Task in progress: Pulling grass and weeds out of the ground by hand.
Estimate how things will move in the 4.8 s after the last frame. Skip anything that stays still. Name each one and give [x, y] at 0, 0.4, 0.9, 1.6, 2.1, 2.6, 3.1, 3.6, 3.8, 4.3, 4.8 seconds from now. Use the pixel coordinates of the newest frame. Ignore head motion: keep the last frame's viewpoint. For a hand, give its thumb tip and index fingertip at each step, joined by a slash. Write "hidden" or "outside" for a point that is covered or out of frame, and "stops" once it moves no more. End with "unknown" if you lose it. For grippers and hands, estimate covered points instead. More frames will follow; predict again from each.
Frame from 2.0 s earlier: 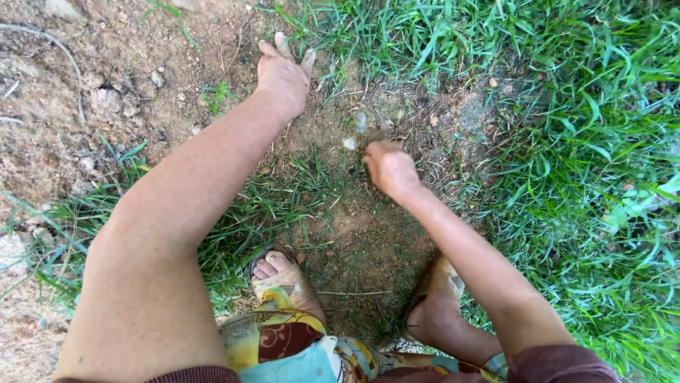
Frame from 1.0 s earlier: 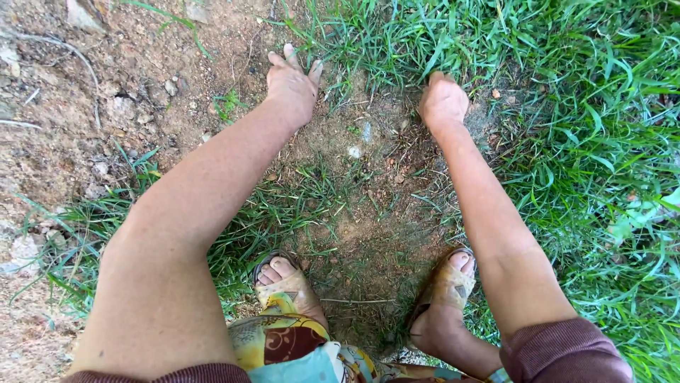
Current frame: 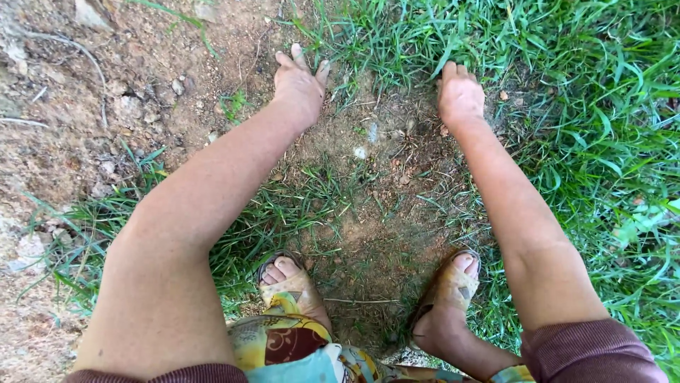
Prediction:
left hand: [292, 102]/[323, 60] [292, 100]/[322, 58] [299, 102]/[322, 56] [289, 96]/[321, 56] [287, 96]/[319, 55] [287, 99]/[317, 56] [278, 96]/[316, 56] [286, 99]/[317, 56] [290, 101]/[315, 52] [281, 97]/[313, 54] [283, 100]/[315, 56]
right hand: [444, 84]/[447, 74] [426, 108]/[430, 108] [441, 77]/[440, 70] [381, 139]/[389, 138] [371, 145]/[383, 129] [394, 82]/[399, 83] [386, 99]/[394, 94] [390, 82]/[394, 84] [354, 128]/[367, 135] [366, 79]/[374, 68] [345, 130]/[361, 128]

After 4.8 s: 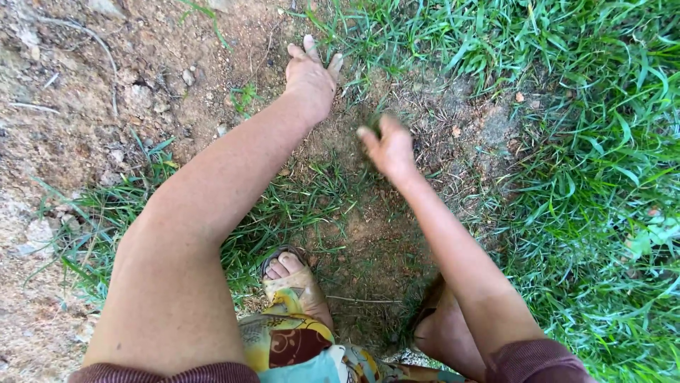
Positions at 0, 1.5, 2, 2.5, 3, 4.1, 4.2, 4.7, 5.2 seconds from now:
pile of loose grass: [268, 216] [268, 216] [268, 216] [268, 216] [268, 216] [239, 235] [257, 228] [293, 216] [293, 216]
tuft of green grass: [367, 51] [362, 78] [340, 161] [390, 147] [417, 141] hidden hidden hidden hidden
left hand: [303, 98]/[337, 56] [310, 103]/[337, 54] [307, 99]/[340, 55] [303, 105]/[344, 58] [311, 120]/[344, 59] [263, 225]/[266, 204] [276, 213]/[270, 193] [336, 140]/[333, 136] [370, 92]/[353, 70]
right hand: [362, 131]/[377, 130] [369, 99]/[366, 79] [346, 157]/[353, 155] [412, 151]/[404, 142] [441, 146]/[436, 138] [292, 213]/[293, 188] [326, 172]/[327, 154] [364, 149]/[367, 139] [363, 117]/[387, 93]

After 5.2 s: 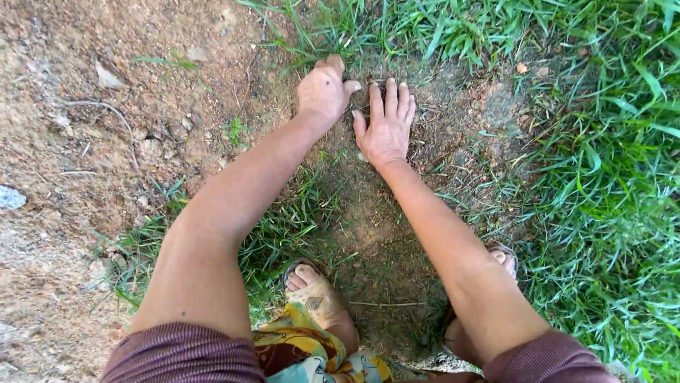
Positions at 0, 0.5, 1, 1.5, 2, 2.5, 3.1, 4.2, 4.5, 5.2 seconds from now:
tuft of long grass blades: [310, 45] [313, 44] [312, 43] [298, 43] [313, 34] [295, 38] [296, 22] [282, 8] [279, 4] outside
left hand: [359, 83]/[338, 65] [337, 75]/[336, 60] [340, 83]/[336, 67] [321, 98]/[313, 86] [330, 66]/[329, 50] [328, 127]/[313, 115] [319, 55]/[296, 41] [268, 47]/[269, 23] [265, 60]/[268, 45] [280, 26]/outside

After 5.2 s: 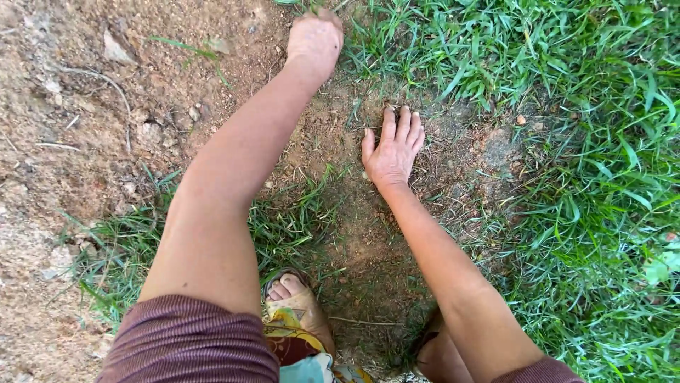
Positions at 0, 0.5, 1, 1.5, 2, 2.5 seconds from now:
tuft of long grass blades: [322, 9] [334, 32] hidden hidden hidden hidden
left hand: [311, 44]/[326, 11] [318, 87]/[326, 56] unknown

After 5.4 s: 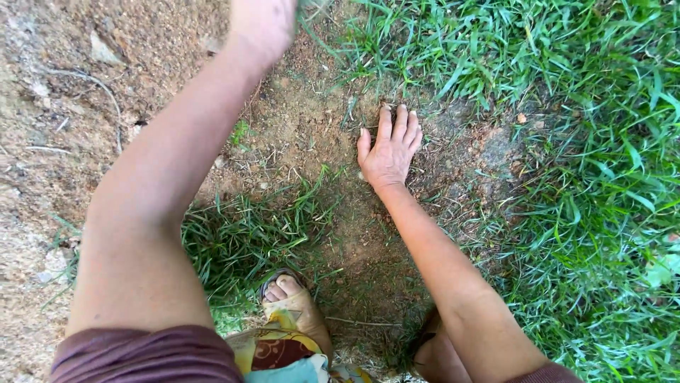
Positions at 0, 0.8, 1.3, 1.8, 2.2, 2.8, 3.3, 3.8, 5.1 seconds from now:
pile of loose grass: [246, 236] [174, 295] [145, 317] stops
tuft of green grass: hidden hidden hidden hidden hidden [356, 69] [362, 77] [358, 58] [346, 78]
left hand: [282, 6]/[287, 4] [232, 263]/[242, 233] [231, 156]/[224, 142] [232, 153]/[225, 146] [205, 127]/[193, 128] [327, 160]/[320, 157] [301, 145]/[319, 109] [283, 132]/[318, 93] [294, 130]/[312, 92]
right hand: [364, 129]/[388, 104] [242, 257]/[231, 232] [275, 214]/[283, 208] [280, 215]/[285, 206] [284, 218]/[291, 210] [326, 179]/[329, 172] [360, 98]/[369, 87] [367, 76]/[371, 82] [335, 101]/[334, 96]

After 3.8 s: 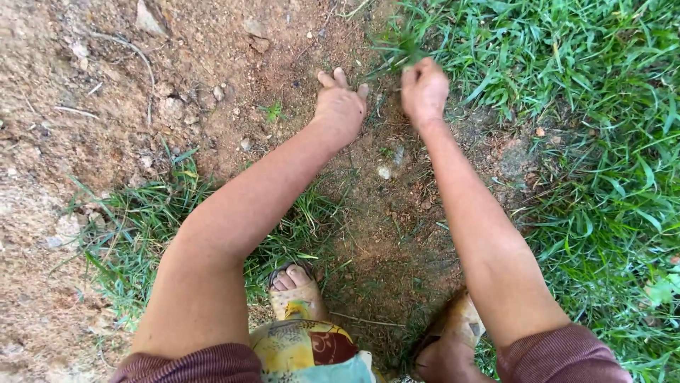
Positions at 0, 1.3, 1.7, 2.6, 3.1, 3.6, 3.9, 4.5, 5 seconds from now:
tuft of green grass: [406, 51] [395, 67] [414, 91] [438, 90] [417, 106] [368, 158] hidden hidden hidden
left hand: [326, 113]/[363, 80] [337, 112]/[358, 79] [339, 114]/[363, 80] [341, 108]/[368, 78] [342, 112]/[367, 79] [349, 110]/[366, 79] stops
right hand: [409, 70]/[411, 76] [377, 89]/[377, 85] [410, 102]/[429, 103] [437, 99]/[439, 90] [419, 123]/[413, 125] [381, 153]/[388, 133] [468, 123]/[468, 114] [512, 114]/[517, 110] [474, 129]/[487, 129]

